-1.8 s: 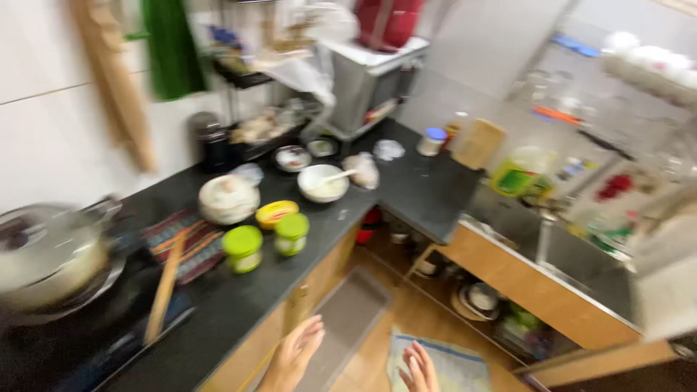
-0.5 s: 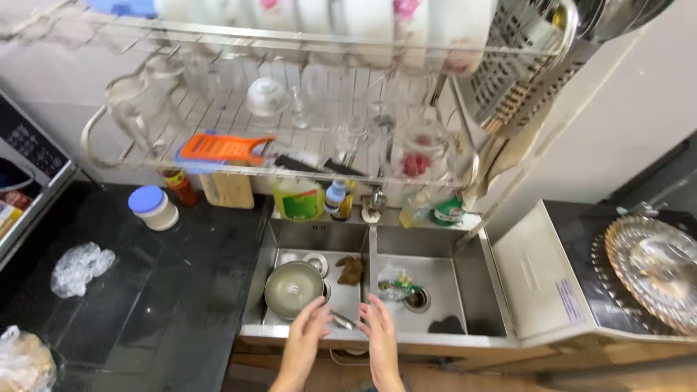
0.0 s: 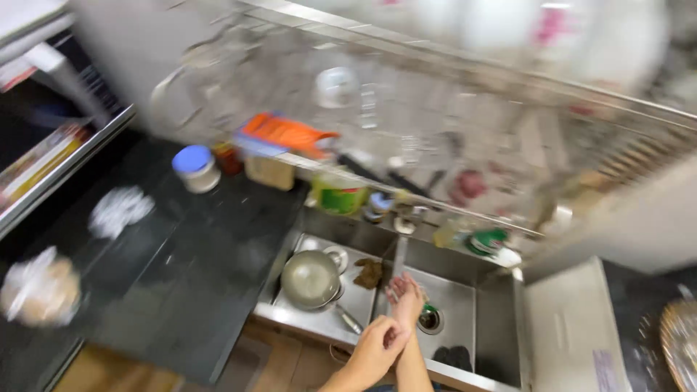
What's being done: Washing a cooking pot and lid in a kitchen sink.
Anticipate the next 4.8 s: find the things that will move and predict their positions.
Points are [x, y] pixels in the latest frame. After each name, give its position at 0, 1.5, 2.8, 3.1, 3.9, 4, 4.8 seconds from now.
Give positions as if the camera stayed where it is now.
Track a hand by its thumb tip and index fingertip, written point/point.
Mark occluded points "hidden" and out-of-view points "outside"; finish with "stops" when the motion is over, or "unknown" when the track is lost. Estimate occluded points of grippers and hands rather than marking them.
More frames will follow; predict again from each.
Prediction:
small steel saucepan: [310, 280] [305, 281] [316, 279] [316, 272] [337, 273] [339, 275] [312, 272]
left hand: [404, 336]/[395, 332] [275, 290]/[275, 297] [274, 292]/[273, 297] [275, 291]/[273, 296] [334, 307]/[334, 323] [341, 312]/[341, 324] [309, 309]/[305, 323]
right hand: [407, 280]/[404, 273] [331, 317]/[340, 323] [366, 308]/[361, 295] [355, 301]/[362, 307] [324, 323]/[324, 331] [328, 328]/[325, 330] [366, 285]/[369, 269]

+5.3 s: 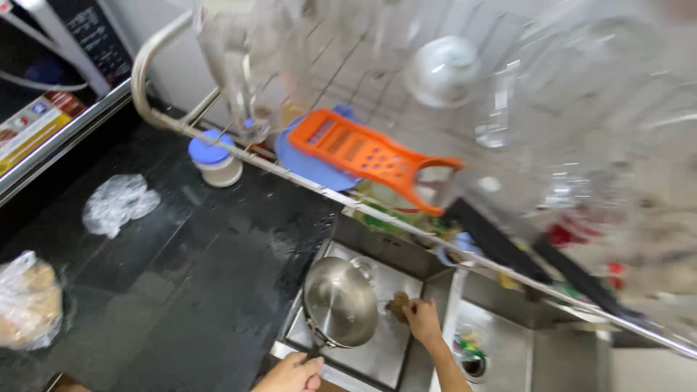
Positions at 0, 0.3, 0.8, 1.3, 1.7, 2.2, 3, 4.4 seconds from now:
small steel saucepan: [340, 302] [361, 301] [386, 297] [389, 296] [376, 298] [383, 290] [388, 291] [404, 291]
brown scouring pad: [399, 306] [441, 274] [440, 271] [438, 268] [430, 322] [419, 352] [415, 356] [412, 365]
left hand: [322, 361]/[315, 374] [346, 364]/[337, 376] [371, 360]/[366, 373] [372, 356]/[366, 370] [363, 357]/[356, 367] [364, 356]/[360, 365] [351, 366]/[349, 374] [373, 355]/[367, 365]
right hand: [406, 305]/[410, 307] [460, 283]/[466, 274] [494, 245]/[502, 231] [473, 262]/[488, 228] [454, 323]/[453, 321] [451, 353]/[449, 353] [443, 357]/[442, 358] [442, 369]/[449, 368]

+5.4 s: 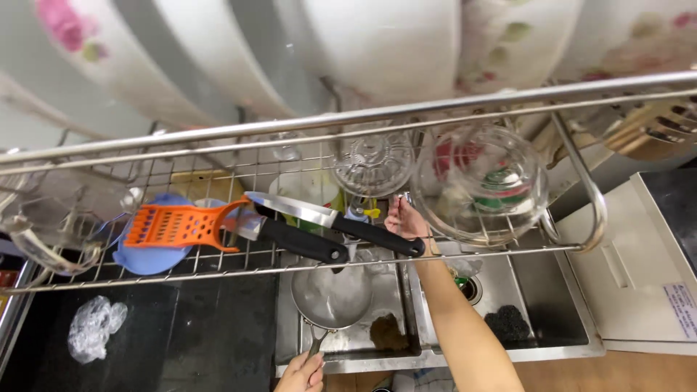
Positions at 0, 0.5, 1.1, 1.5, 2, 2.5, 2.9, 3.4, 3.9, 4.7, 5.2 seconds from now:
small steel saucepan: [331, 291] [338, 294] [338, 303] [307, 319] [319, 330] [329, 307] [334, 291] [329, 283] [342, 286] [331, 281] [328, 284]
steel wool scrubber: [506, 324] [506, 324] [506, 324] [506, 324] [519, 327] [412, 239] [387, 208] [381, 231] [350, 266] [345, 284] [336, 279]
chrome faucet handle: [401, 201] [404, 209] [404, 209] [404, 209] [404, 209] [404, 209] [394, 183] [417, 181] stops
left hand: [321, 357]/[321, 364] [313, 353]/[308, 351] [319, 361]/[315, 368] [314, 383]/outside [332, 378]/outside [329, 343]/[327, 354] [334, 327]/[334, 331] [323, 326]/[325, 337] [331, 327]/[331, 343] [324, 321]/[323, 327] [319, 321]/[320, 326]
right hand: [405, 196]/[396, 198] [386, 245]/[377, 248] [499, 341]/[491, 335] [505, 337]/[514, 313] [514, 325]/[527, 319] [411, 246]/[412, 211] [385, 221]/[388, 205] [363, 249]/[367, 231] [339, 273]/[350, 261] [334, 292]/[337, 289] [321, 285]/[326, 280]

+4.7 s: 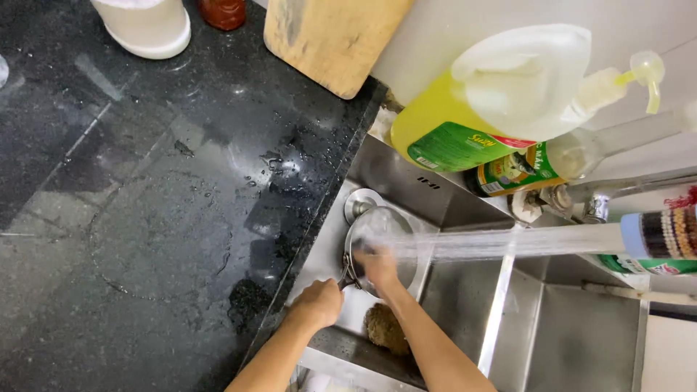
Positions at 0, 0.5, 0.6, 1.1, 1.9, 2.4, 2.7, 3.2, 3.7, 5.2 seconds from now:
small steel saucepan: [381, 249] [379, 253] [376, 249] [374, 252] [392, 277] [404, 290] [396, 296] [398, 295] stops
steel wool scrubber: [364, 249] [364, 241] [360, 255] [361, 274] [375, 311] [393, 322] [429, 276] [419, 265] [366, 306] [362, 273]
left hand: [342, 296]/[330, 298] [337, 294]/[329, 295] [338, 293]/[325, 297] [338, 297]/[327, 298] [339, 310]/[321, 306] [348, 316]/[327, 304] [348, 319]/[320, 309] [346, 325]/[321, 320] [342, 321]/[320, 311] [344, 320]/[320, 310]
right hand: [356, 255]/[356, 251] [354, 240]/[359, 236] [350, 258]/[354, 252] [356, 280]/[360, 278] [363, 319]/[371, 307] [390, 330]/[394, 314] [408, 285]/[405, 268] [398, 286]/[395, 285] [361, 313]/[371, 309] [363, 283]/[365, 264]

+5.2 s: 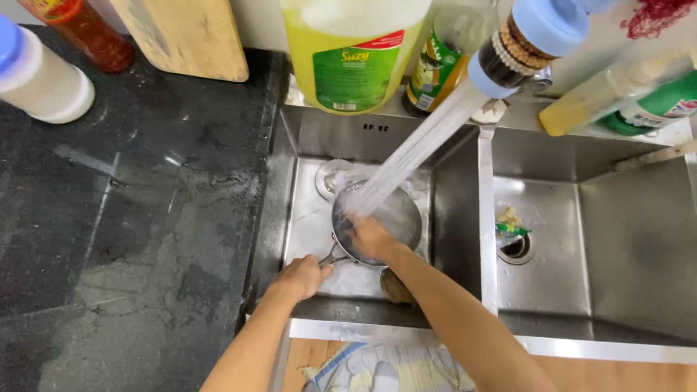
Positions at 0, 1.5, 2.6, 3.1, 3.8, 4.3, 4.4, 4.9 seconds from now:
small steel saucepan: [376, 222] [372, 230] [378, 231] [379, 231] [367, 225] [365, 219] stops
steel wool scrubber: [348, 225] [361, 255] [400, 217] [400, 217] [363, 217] [348, 199] [345, 171] [322, 194]
chrome faucet handle: [541, 79] [541, 79] [526, 85] [538, 65] [510, 64] stops
left hand: [332, 269]/[313, 271] [328, 272]/[309, 279] [333, 271]/[308, 280] [329, 272]/[305, 285] [345, 248]/[321, 256] [333, 237]/[335, 238] [332, 236]/[334, 237] [326, 233]/[328, 236]
right hand: [350, 233]/[350, 217] [373, 268]/[366, 253] [492, 126]/[512, 72] [522, 115]/[555, 50] [356, 230]/[365, 212] [362, 208]/[347, 188] [356, 189]/[339, 165] [328, 197]/[321, 198]

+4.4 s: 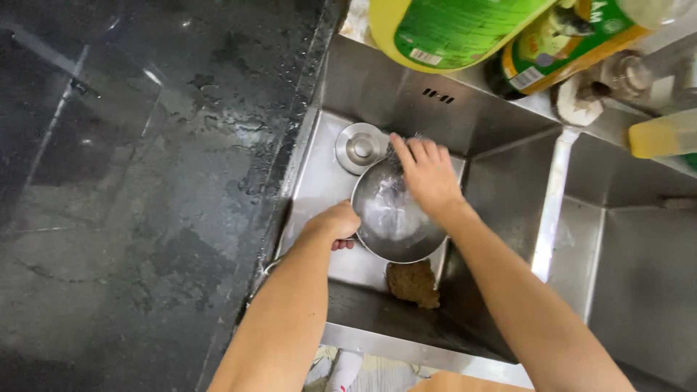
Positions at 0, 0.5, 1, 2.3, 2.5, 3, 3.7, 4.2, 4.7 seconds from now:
small steel saucepan: [401, 209] [397, 207] [397, 214] [395, 195] [394, 194] [402, 212] [406, 206] [418, 210] [401, 216]
steel wool scrubber: [401, 155] [360, 172] [369, 172] [431, 179] [422, 163] [399, 277] [418, 155] [402, 235] [375, 227]
left hand: [355, 223]/[356, 223] [348, 216]/[347, 219] [349, 217]/[351, 220] [352, 212]/[347, 206] [348, 207]/[348, 202] [360, 217]/[354, 208] [366, 215]/[361, 212] [382, 245]/[375, 256] [360, 268]/[355, 278]
right hand: [403, 179]/[394, 144] [365, 177]/[355, 175] [375, 177]/[361, 170] [427, 182]/[443, 176] [417, 169]/[433, 166] [406, 257]/[397, 259] [417, 171]/[421, 140] [407, 228]/[398, 218] [370, 219]/[383, 209]

